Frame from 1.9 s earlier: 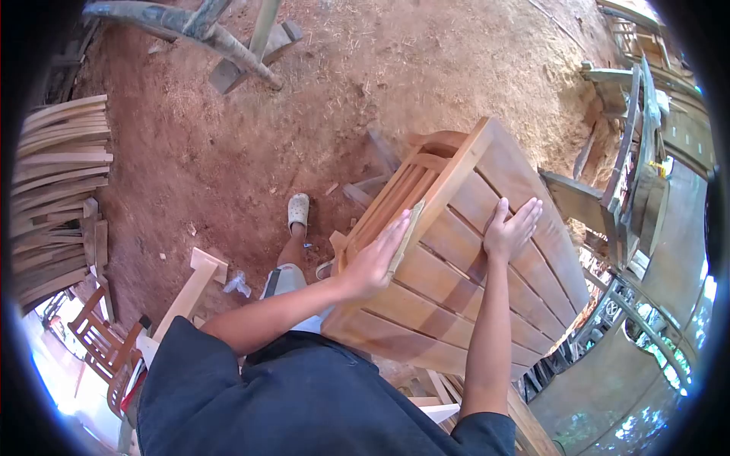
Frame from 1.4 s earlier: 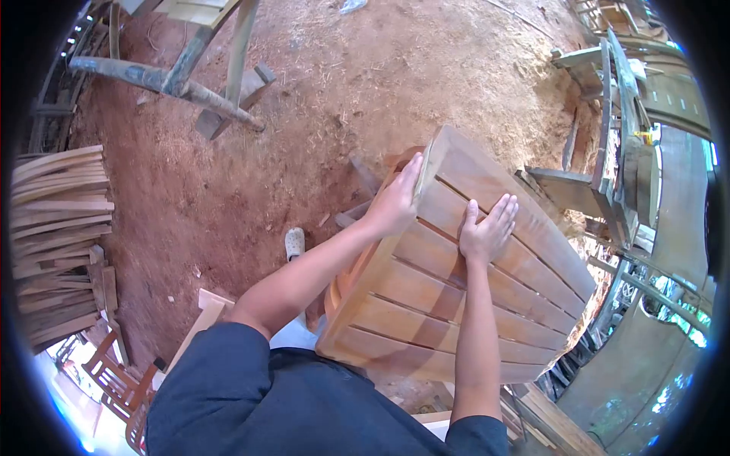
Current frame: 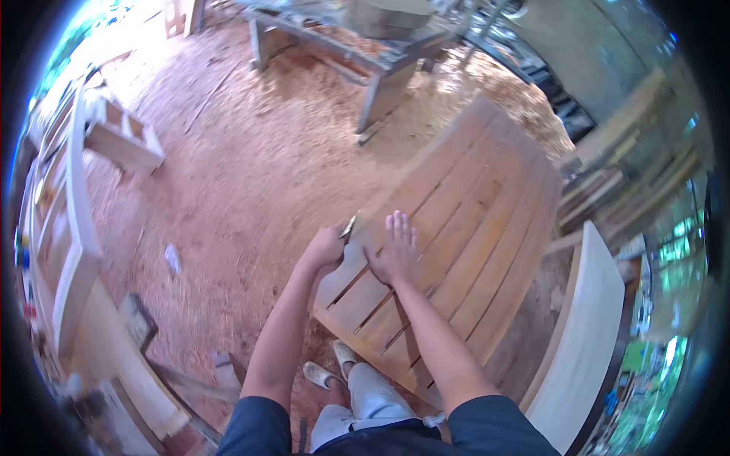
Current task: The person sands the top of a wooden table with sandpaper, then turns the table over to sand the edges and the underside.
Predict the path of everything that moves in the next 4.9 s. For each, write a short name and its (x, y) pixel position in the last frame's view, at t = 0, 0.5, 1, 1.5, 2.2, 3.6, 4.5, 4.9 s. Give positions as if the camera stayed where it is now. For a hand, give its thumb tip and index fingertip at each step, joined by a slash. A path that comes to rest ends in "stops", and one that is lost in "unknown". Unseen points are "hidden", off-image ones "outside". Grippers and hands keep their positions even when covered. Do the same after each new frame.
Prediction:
folded yellow-green and blue sandpaper: (348, 229) (337, 240) (357, 223) (430, 149) (455, 126) (471, 109) (474, 104) (516, 138)
left hand: (344, 236)/(348, 225) (337, 246)/(343, 230) (348, 243)/(361, 211) (418, 172)/(423, 150) (445, 141)/(449, 130) (471, 114)/(472, 103) (470, 105)/(478, 102) (512, 135)/(520, 142)
right hand: (367, 245)/(394, 215) (371, 230)/(404, 207) (410, 176)/(435, 166) (440, 173)/(459, 178) (439, 176)/(459, 176) (480, 126)/(501, 135) stops

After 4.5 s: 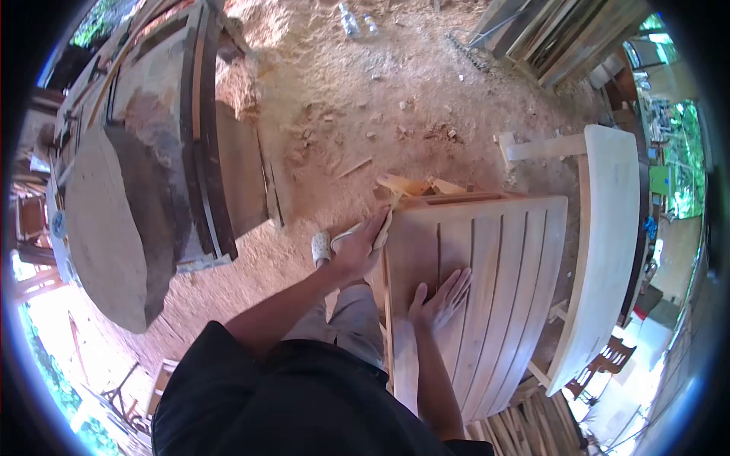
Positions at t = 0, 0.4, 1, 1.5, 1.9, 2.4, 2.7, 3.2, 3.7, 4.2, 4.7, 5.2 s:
folded yellow-green and blue sandpaper: (382, 229) (481, 205) (506, 208) (529, 205) (559, 204) (545, 201) (565, 197) (494, 210) (560, 187) (464, 183) (387, 192) (374, 327)
left hand: (380, 243)/(384, 210) (475, 214)/(489, 199) (501, 211)/(517, 196) (521, 209)/(540, 193) (556, 203)/(567, 198) (539, 206)/(552, 198) (557, 212)/(568, 208) (469, 235)/(496, 233) (558, 195)/(554, 194) (468, 186)/(459, 190) (397, 185)/(394, 186) (402, 329)/(407, 326)
right hand: (423, 283)/(461, 270) (422, 283)/(460, 270) (469, 250)/(494, 265) (475, 249)/(497, 264) (475, 250)/(496, 265) (474, 252)/(497, 266) (473, 252)/(496, 267) (480, 266)/(493, 289) (468, 277)/(484, 293) (468, 278)/(483, 293) (468, 282)/(482, 294) (371, 324)/(376, 319)

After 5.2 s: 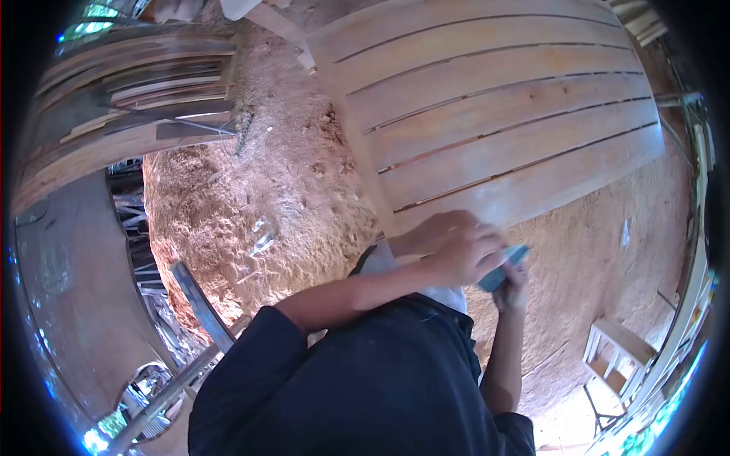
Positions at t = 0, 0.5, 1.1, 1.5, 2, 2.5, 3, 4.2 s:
folded yellow-green and blue sandpaper: (502, 268) (433, 255) (507, 227) (508, 223) (556, 196) (657, 155) (659, 124) (585, 137)
left hand: (499, 256)/(500, 239) (500, 187)/(512, 155) (498, 184)/(512, 155) (571, 144)/(581, 116) (579, 144)/(588, 118) (578, 143)/(586, 116) (579, 140)/(579, 108) (488, 197)/(462, 221)
right hand: (505, 259)/(504, 244) (454, 240)/(448, 231) (511, 223)/(508, 215) (521, 209)/(513, 204) (563, 188)/(556, 185) (654, 152)/(652, 150) (652, 135)/(651, 127) (596, 153)/(584, 145)

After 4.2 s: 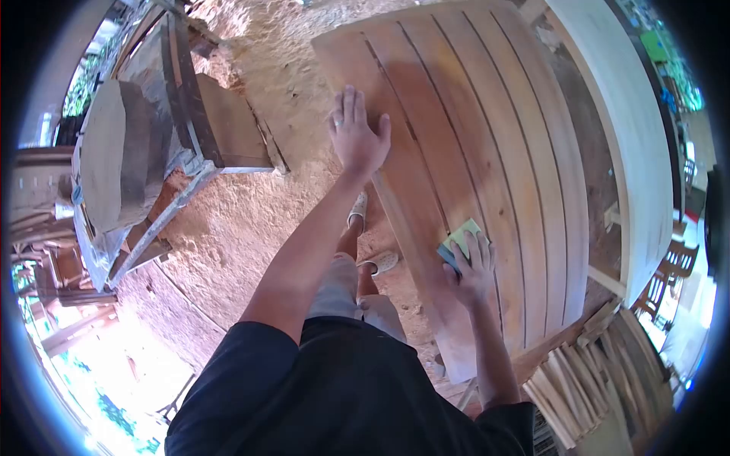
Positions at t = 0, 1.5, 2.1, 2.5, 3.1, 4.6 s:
folded yellow-green and blue sandpaper: (461, 244) (475, 310) (493, 253) (423, 50) (481, 192) (502, 140)
left hand: (383, 118)/(358, 92) (399, 143)/(387, 115) (401, 147)/(387, 120) (402, 151)/(389, 124) (402, 148)/(386, 121) (471, 204)/(458, 166)
right hand: (445, 262)/(451, 243) (460, 320)/(470, 305) (476, 261)/(490, 242) (406, 61)/(411, 43) (464, 203)/(472, 183) (488, 152)/(491, 132)

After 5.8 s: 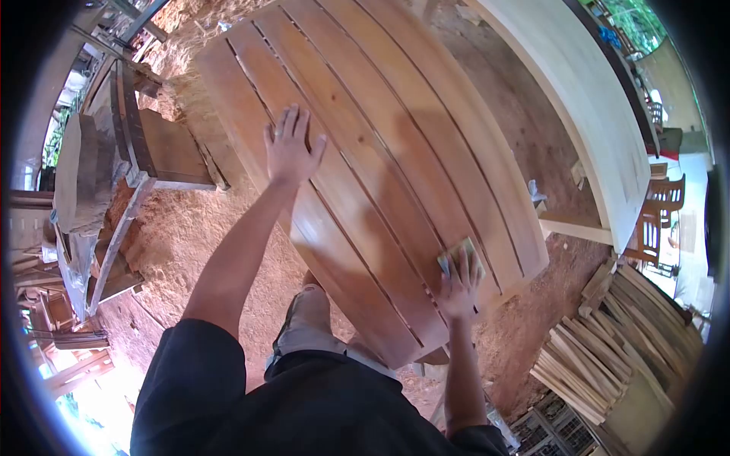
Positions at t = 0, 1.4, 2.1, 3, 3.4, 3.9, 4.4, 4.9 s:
folded yellow-green and blue sandpaper: (460, 259) (300, 13) (365, 50) (491, 262) (410, 109) outside (383, 76) (495, 280)
right hand: (444, 272)/(449, 256) (281, 22)/(287, 10) (348, 64)/(352, 46) (478, 275)/(488, 257) (400, 127)/(405, 107) (302, 9)/outside (370, 92)/(381, 74) (483, 288)/(492, 272)

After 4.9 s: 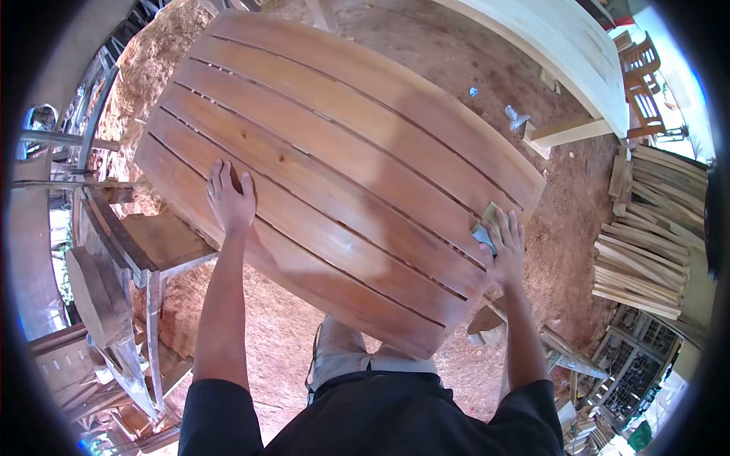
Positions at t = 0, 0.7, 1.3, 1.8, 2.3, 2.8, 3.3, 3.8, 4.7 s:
folded yellow-green and blue sandpaper: (490, 228) (501, 236) (465, 151) (295, 50) (221, 29) (309, 55) (511, 186) (482, 203) (448, 338)
left hand: (246, 174)/(226, 162) (254, 173)/(230, 151) (255, 174)/(229, 151) (258, 177)/(231, 153) (260, 180)/(236, 157) (255, 178)/(231, 153) (245, 170)/(229, 150) (243, 169)/(229, 150) (242, 165)/(228, 147)
right hand: (481, 243)/(484, 221) (493, 248)/(498, 227) (458, 166)/(453, 148) (287, 66)/(284, 56) (210, 42)/(213, 32) (292, 72)/(293, 61) (495, 200)/(496, 186) (476, 214)/(490, 194) (439, 330)/(439, 327)

